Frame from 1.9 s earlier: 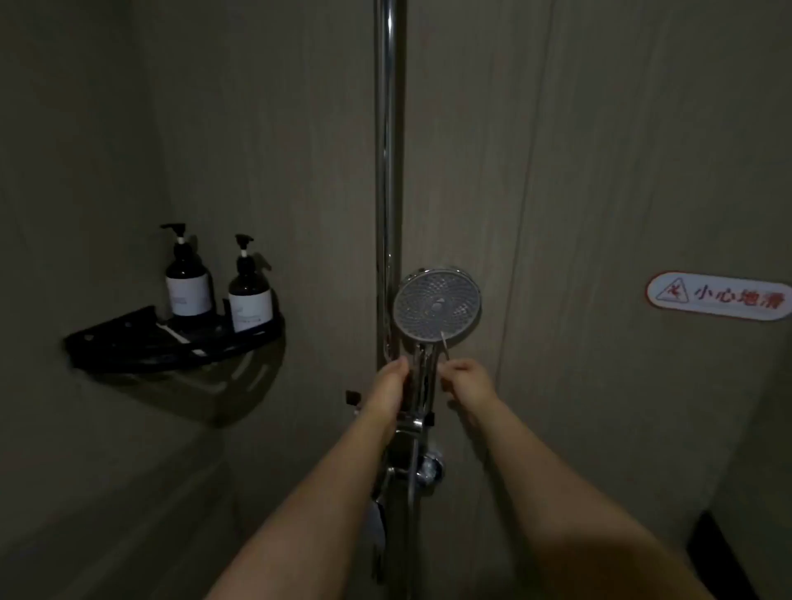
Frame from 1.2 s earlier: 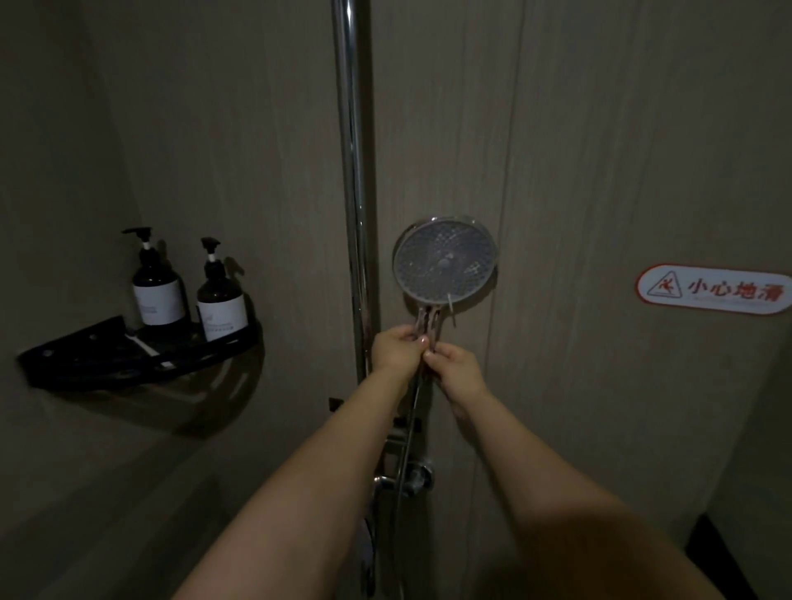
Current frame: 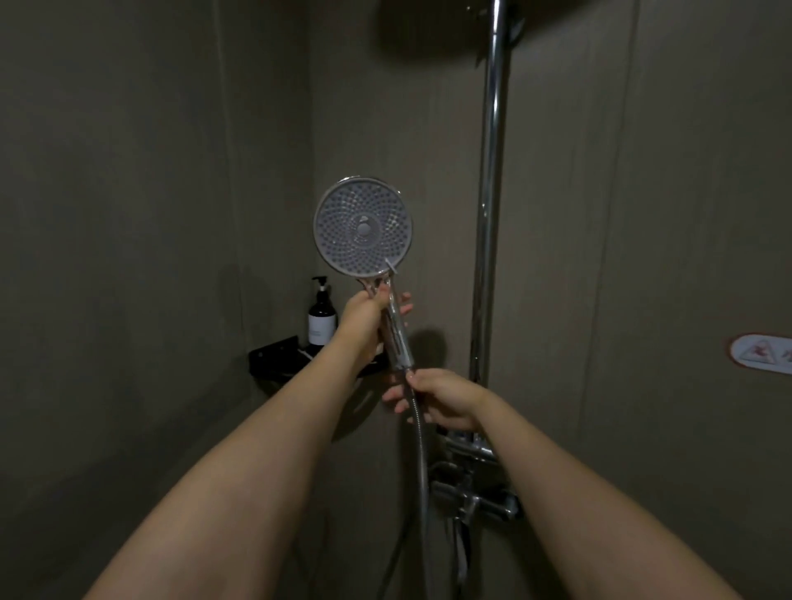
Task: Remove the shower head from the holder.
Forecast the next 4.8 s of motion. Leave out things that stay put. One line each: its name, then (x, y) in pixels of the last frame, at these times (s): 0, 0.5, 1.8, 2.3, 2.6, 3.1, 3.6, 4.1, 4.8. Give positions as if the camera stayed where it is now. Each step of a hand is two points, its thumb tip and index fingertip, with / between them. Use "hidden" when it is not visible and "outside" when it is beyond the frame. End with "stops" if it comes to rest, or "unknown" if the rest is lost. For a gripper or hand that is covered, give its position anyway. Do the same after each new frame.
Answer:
chrome handheld shower head: (365, 236) (306, 241) (313, 248) (308, 247) (312, 246) (315, 249) (322, 249) (318, 251) (316, 250)
gray shower hose: (423, 489) (401, 499) (412, 490) (414, 490) (416, 491) (417, 494) (420, 493) (416, 496) (415, 502)
left hand: (387, 287)/(399, 287) (338, 287)/(347, 292) (350, 291)/(358, 295) (344, 291)/(352, 293) (349, 290)/(357, 292) stops
right hand: (405, 373)/(391, 380) (364, 372)/(365, 385) (377, 383)/(378, 382) (382, 372)/(372, 376) (385, 369)/(378, 373) (390, 367)/(383, 375) (387, 372)/(388, 374) (388, 382)/(383, 384) (397, 370)/(378, 378)

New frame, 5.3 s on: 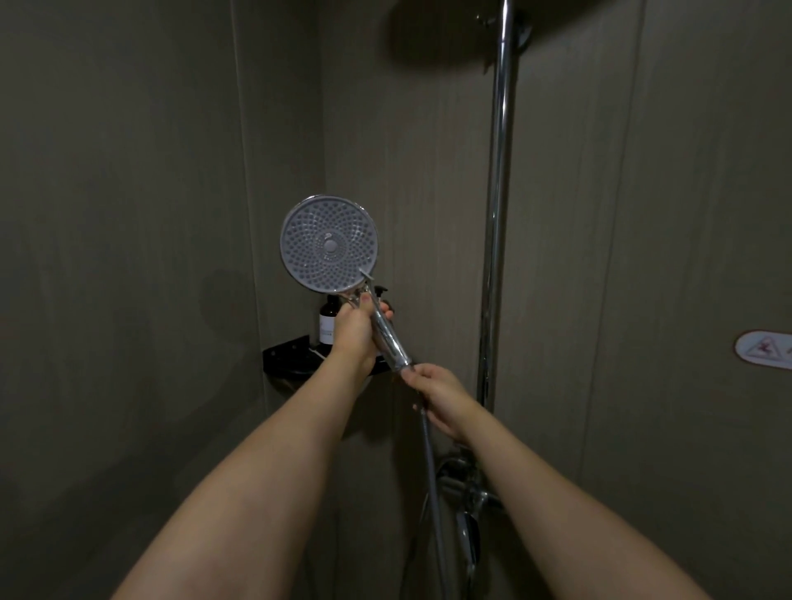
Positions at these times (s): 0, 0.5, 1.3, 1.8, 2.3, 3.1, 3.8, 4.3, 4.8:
chrome handheld shower head: (333, 252) (333, 254) (337, 252) (333, 255) (342, 256) (344, 256) (353, 252) (378, 275) (417, 297)
gray shower hose: (433, 492) (433, 495) (439, 497) (441, 496) (444, 494) (448, 494) (463, 489) (484, 480) (521, 498)
left hand: (368, 295)/(376, 296) (367, 296)/(375, 296) (371, 295)/(378, 295) (369, 296)/(377, 296) (378, 296)/(386, 296) (380, 297)/(391, 296) (381, 297)/(391, 299) (395, 320)/(404, 324) (427, 341)/(436, 346)
right hand: (401, 371)/(396, 376) (415, 355)/(396, 366) (412, 365)/(399, 369) (409, 368)/(400, 376) (412, 379)/(407, 386) (414, 374)/(410, 380) (452, 350)/(445, 362) (475, 318)/(472, 330) (499, 368)/(510, 382)

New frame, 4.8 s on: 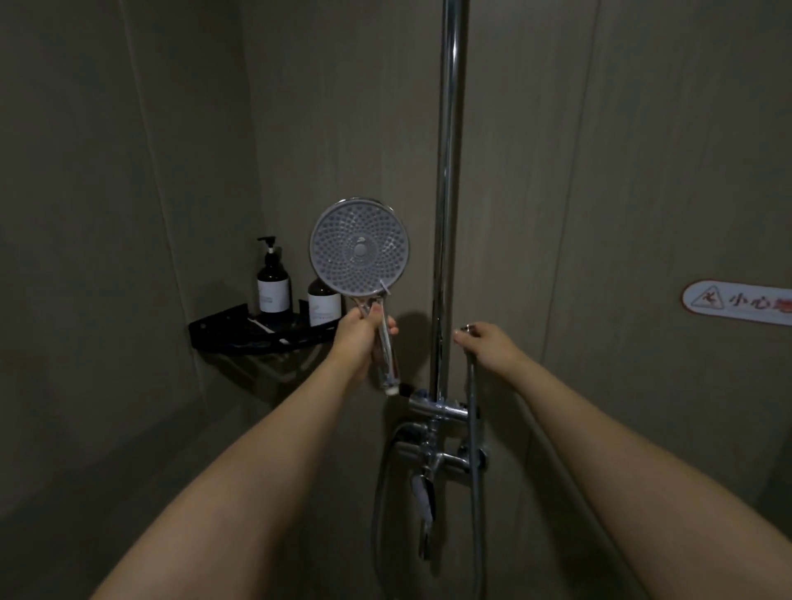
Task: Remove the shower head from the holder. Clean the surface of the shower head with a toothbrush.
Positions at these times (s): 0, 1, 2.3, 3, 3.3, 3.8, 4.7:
chrome handheld shower head: (361, 256) (351, 294) (321, 287) (175, 244) (177, 249) (186, 241) (295, 311)
gray shower hose: (475, 470) (483, 483) (458, 485) stops
white toothbrush: (261, 325) (261, 325) (261, 325) (257, 323) (257, 324) (268, 265) (377, 253)
left hand: (375, 305)/(384, 310) (365, 337)/(373, 340) (339, 327)/(348, 329) (198, 285)/(204, 291) (195, 290)/(203, 294) (211, 283)/(218, 288) (290, 356)/(296, 371)
right hand: (453, 330)/(464, 344) (469, 401)/(473, 397) (422, 352)/(422, 367) (256, 331)/(274, 322) (268, 327)/(273, 328) (276, 280)/(273, 290) (374, 272)/(370, 279)

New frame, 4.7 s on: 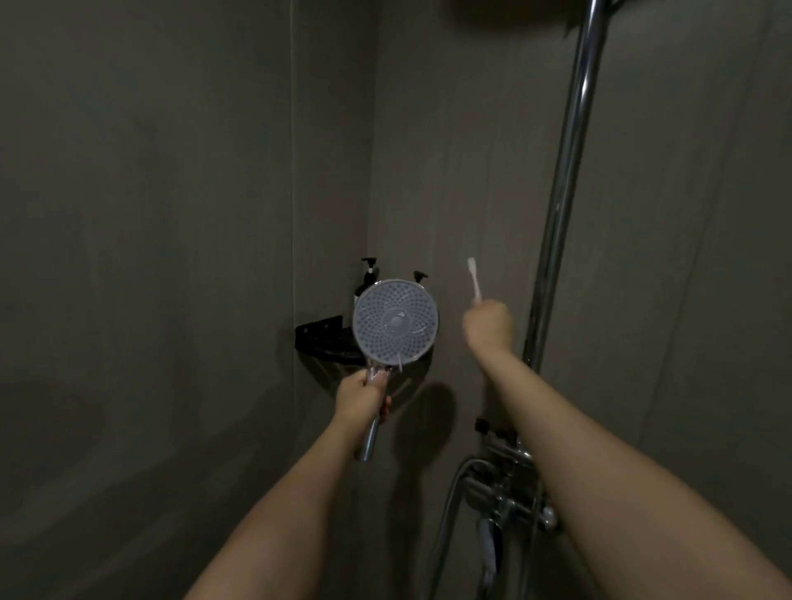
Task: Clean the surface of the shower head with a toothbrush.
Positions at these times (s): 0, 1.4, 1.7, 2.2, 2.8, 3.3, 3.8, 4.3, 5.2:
chrome handheld shower head: (394, 330) (387, 302) (396, 302) (394, 297) (388, 301) (382, 300) (383, 306) (376, 306) (372, 306)
white toothbrush: (476, 286) (410, 286) (439, 273) (423, 287) (467, 282) (446, 303) (439, 308) (439, 316) (409, 341)
left hand: (383, 372)/(388, 387) (378, 345)/(383, 362) (386, 344)/(389, 362) (387, 342)/(393, 359) (379, 344)/(385, 362) (376, 342)/(382, 359) (378, 347)/(383, 366) (373, 347)/(379, 364) (372, 348)/(378, 366)
right hand: (473, 304)/(467, 310) (421, 309)/(418, 317) (441, 301)/(435, 312) (442, 313)/(432, 319) (466, 305)/(461, 315) (456, 325)/(452, 340) (450, 327)/(447, 342) (454, 334)/(453, 351) (436, 343)/(433, 363)

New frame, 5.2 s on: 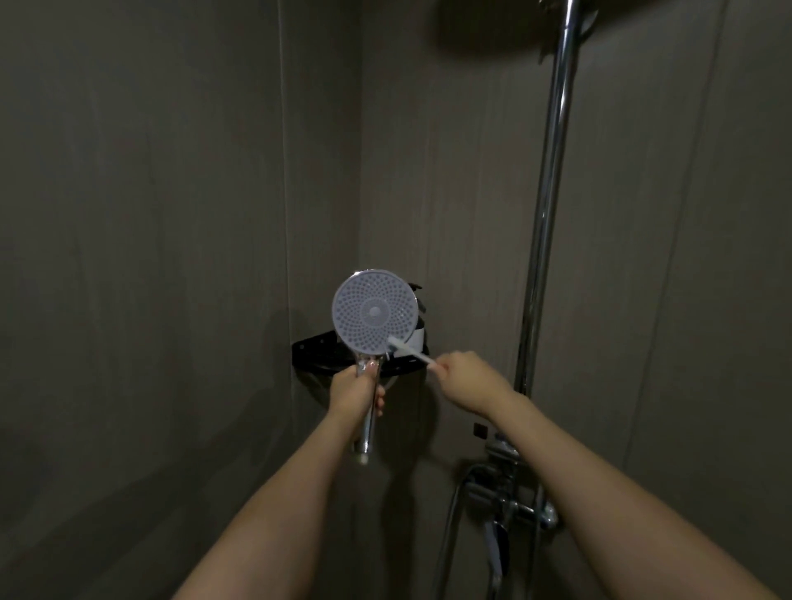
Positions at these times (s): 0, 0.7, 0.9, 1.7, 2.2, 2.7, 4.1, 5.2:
chrome handheld shower head: (374, 320) (378, 309) (370, 312) (385, 319) (384, 322) (387, 321) (376, 303) (378, 289)
white toothbrush: (415, 353) (443, 328) (443, 314) (429, 295) (420, 279) (423, 265) (408, 332) (407, 418)
left hand: (375, 361)/(383, 378) (381, 351)/(388, 365) (374, 354)/(381, 368) (383, 359)/(387, 379) (381, 365)/(387, 384) (382, 362)/(385, 385) (346, 329)/(394, 360) (358, 317)/(405, 339)
right hand: (439, 353)/(436, 372) (455, 345)/(451, 362) (456, 333)/(450, 351) (435, 323)/(428, 344) (428, 310)/(422, 328) (420, 293)/(419, 311) (423, 326)/(451, 360) (419, 402)/(452, 415)

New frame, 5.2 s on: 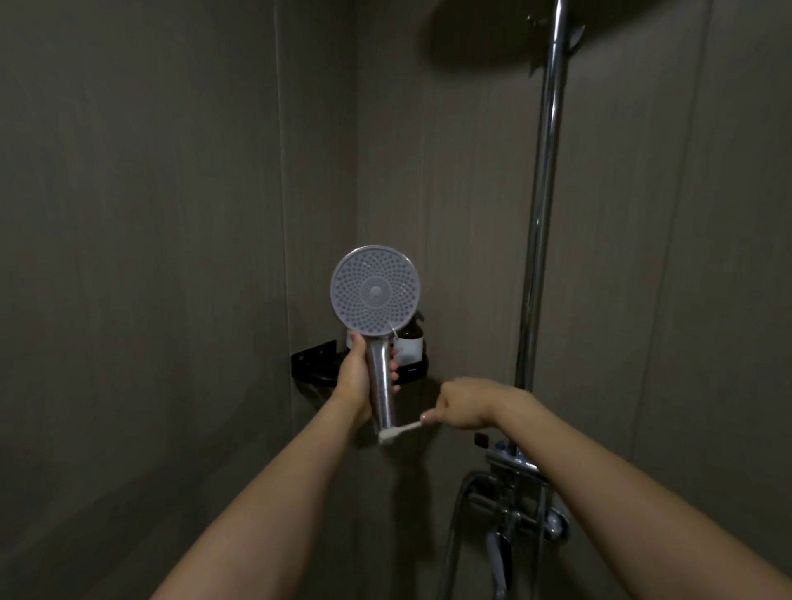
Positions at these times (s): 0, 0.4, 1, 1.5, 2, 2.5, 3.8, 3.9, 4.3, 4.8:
chrome handheld shower head: (375, 299) (377, 296) (368, 294) (362, 288) (361, 293) (362, 291) (404, 316) (405, 317) (406, 313) (407, 308)
white toothbrush: (405, 428) (407, 419) (413, 418) (400, 435) (404, 416) (397, 432) (449, 269) (395, 312) (459, 286) (477, 298)
left hand: (355, 327)/(402, 349) (359, 322)/(404, 347) (371, 335)/(391, 347) (367, 330)/(386, 344) (367, 335)/(384, 348) (367, 332)/(384, 346) (394, 358)/(406, 373) (394, 361)/(406, 375) (397, 354)/(407, 369) (400, 348)/(411, 364)
right hand: (417, 412)/(450, 425) (419, 408)/(449, 426) (423, 405)/(450, 416) (412, 420)/(438, 423) (413, 405)/(436, 409) (411, 416)/(435, 414) (454, 290)/(451, 307) (429, 307)/(428, 324) (470, 305)/(466, 321) (486, 318)/(486, 337)

